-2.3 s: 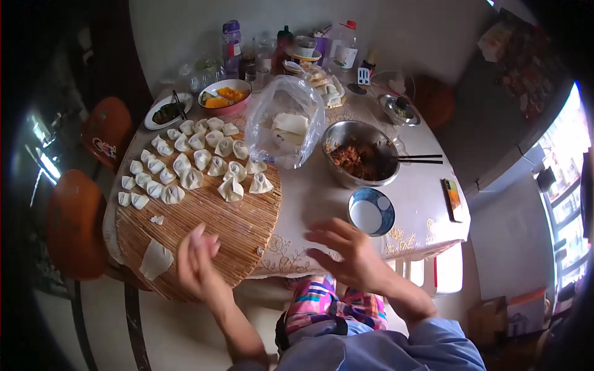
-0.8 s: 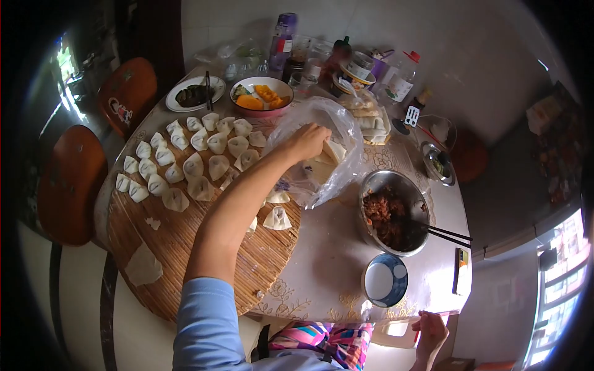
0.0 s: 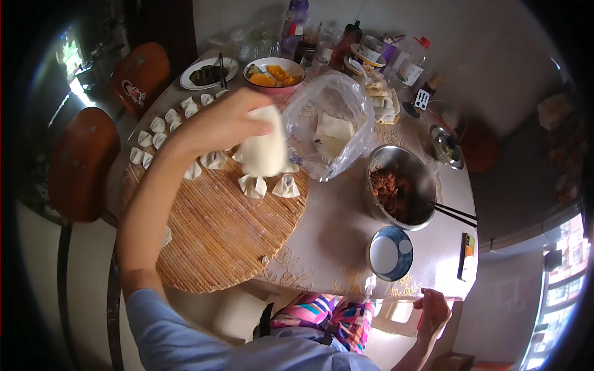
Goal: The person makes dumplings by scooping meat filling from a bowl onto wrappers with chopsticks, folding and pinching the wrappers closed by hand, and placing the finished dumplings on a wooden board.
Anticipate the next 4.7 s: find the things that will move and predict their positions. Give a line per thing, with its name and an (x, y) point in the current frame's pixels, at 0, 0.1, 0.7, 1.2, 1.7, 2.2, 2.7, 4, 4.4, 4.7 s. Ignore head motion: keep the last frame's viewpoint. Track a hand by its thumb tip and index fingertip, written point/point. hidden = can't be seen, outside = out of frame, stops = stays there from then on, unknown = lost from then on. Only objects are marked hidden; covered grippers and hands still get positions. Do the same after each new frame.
stack of white dumpling wrappers: (265, 142) (222, 153) (230, 229) stops
single white dumpling wrapper: hidden hidden hidden hidden hidden hidden (241, 241) (214, 202) (335, 196) (405, 158)
left hand: (269, 130)/(269, 125) (226, 142)/(229, 130) (228, 251)/(226, 243) (243, 253)/(243, 248) (240, 252)/(238, 249) (237, 252)/(237, 248) (234, 242)/(232, 240) (192, 193)/(199, 189) (322, 184)/(326, 167) (385, 136)/(396, 131)
right hand: (428, 296)/(426, 292) (427, 292)/(424, 290) (442, 283)/(436, 278) (450, 286)/(448, 280) (449, 288)/(444, 283) (446, 289)/(442, 283) (445, 288)/(441, 282) (445, 286)/(441, 281) (457, 248)/(455, 235) (464, 195)/(454, 199)

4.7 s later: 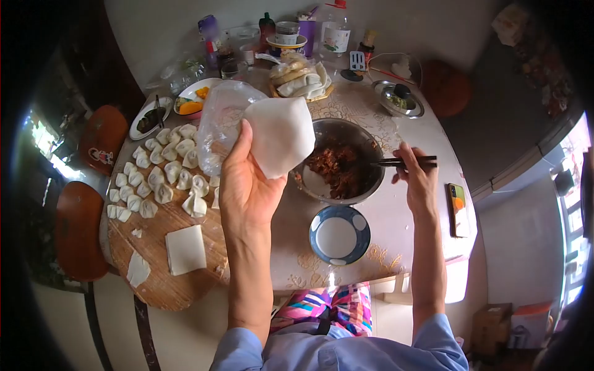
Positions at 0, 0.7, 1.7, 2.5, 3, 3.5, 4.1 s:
single white dumpling wrapper: (279, 135) (264, 141) (255, 146) (279, 147) (312, 155) (311, 152) (325, 155)
pair of black chopsticks: (402, 162) (384, 160) (353, 166) (391, 148) (401, 153) (396, 157) (393, 157)
dollop of meat filling: hidden hidden hidden (322, 127) (330, 134) (310, 144) (325, 144)
left hand: (242, 126)/(259, 113) (232, 134)/(246, 126) (228, 141)/(240, 132) (255, 136)/(271, 128) (289, 140)/(306, 134) (287, 137)/(307, 131) (300, 135)/(324, 132)
right hand: (404, 145)/(397, 153) (379, 147)/(379, 155) (353, 155)/(346, 162) (424, 139)/(409, 142) (454, 149)/(431, 151) (445, 150)/(424, 157) (441, 142)/(426, 153)

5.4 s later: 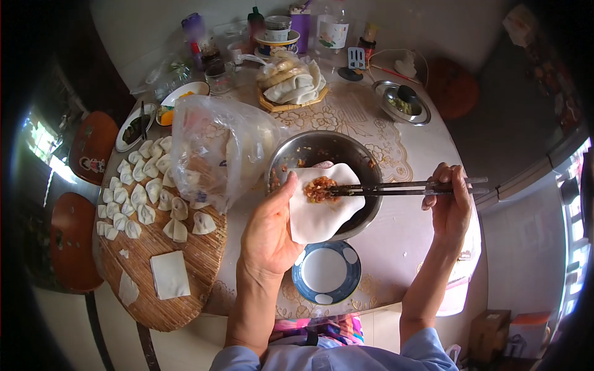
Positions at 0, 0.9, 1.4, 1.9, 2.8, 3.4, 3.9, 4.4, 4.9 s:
single white dumpling wrapper: (323, 200) (253, 183) (304, 196) (345, 208) (372, 233) (386, 227) (381, 202) (385, 210) (381, 233)
pair of black chopsticks: (406, 188) (424, 184) (411, 178) stops
dollop of meat filling: (321, 189) (250, 172) (304, 185) (347, 200) hidden hidden hidden hidden hidden
left hand: (290, 172)/(327, 166) (219, 169)/(245, 153) (271, 171)/(301, 159) (319, 182)/(347, 173) (324, 222)/(347, 213) (361, 244)/(356, 224) (347, 221)/(340, 203) (337, 221)/(348, 194) (357, 226)/(360, 215)
right hand: (461, 168)/(445, 181) (455, 168)/(440, 175) (456, 160)/(419, 189) (382, 192)/(371, 200) (419, 221)/(409, 225) (411, 248)/(417, 222) (415, 216)/(421, 211) (425, 215)/(420, 206) (418, 223)/(412, 216)

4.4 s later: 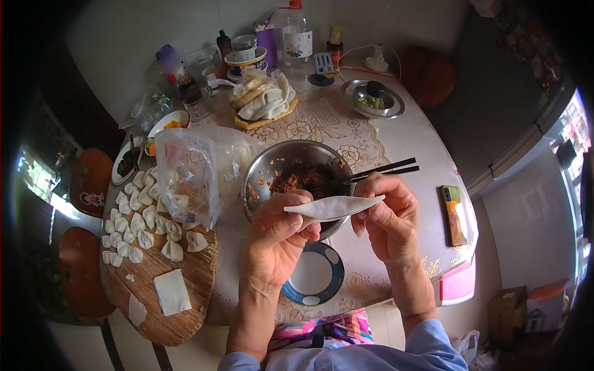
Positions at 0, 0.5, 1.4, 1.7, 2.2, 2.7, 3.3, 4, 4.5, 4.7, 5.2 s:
single white dumpling wrapper: (334, 207) (333, 229) (328, 219) (322, 208) (293, 219) (299, 236) (304, 238) (296, 217) (292, 218) (294, 217) (306, 208)
left hand: (289, 223)/(298, 196) (305, 225)/(311, 215) (324, 228)/(328, 215) (309, 221)/(313, 209) (280, 221)/(284, 216) (289, 236)/(293, 229) (295, 231)/(298, 225) (284, 206)/(290, 209) (277, 198)/(283, 204) (280, 199)/(287, 204) (291, 195)/(295, 198)
right hand: (377, 205)/(373, 198) (371, 215)/(366, 209) (330, 223)/(337, 201) (347, 213)/(338, 191) (355, 284)/(323, 268) (346, 286)/(324, 268) (312, 240)/(319, 227) (288, 229)/(292, 187) (288, 242)/(298, 204) (291, 238)/(299, 205) (309, 222)/(310, 197)

